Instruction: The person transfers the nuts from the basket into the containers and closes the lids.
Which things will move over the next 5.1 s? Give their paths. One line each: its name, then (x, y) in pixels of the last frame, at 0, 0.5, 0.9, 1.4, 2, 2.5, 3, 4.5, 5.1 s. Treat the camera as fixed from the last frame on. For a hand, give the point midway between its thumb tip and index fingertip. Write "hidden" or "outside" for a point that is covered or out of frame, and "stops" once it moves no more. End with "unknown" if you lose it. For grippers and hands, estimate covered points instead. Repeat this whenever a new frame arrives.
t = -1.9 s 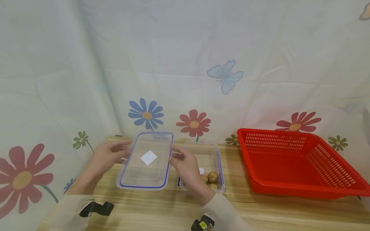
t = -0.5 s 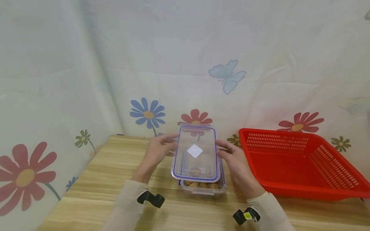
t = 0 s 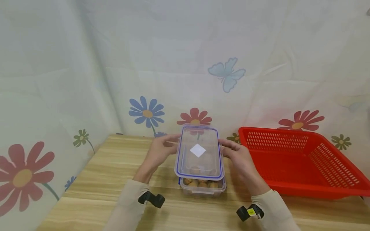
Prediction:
clear plastic lid with blue rim: (199, 152) (201, 148) (204, 139) (204, 133) (203, 138) (202, 145) (202, 150) (202, 160) (199, 161)
left hand: (177, 141) (176, 138) (177, 138) (179, 138) (180, 136) (181, 137) (182, 141) (184, 152) (181, 152)
right hand: (216, 143) (217, 142) (216, 144) (217, 141) (218, 139) (218, 138) (217, 143) (214, 153) (212, 155)

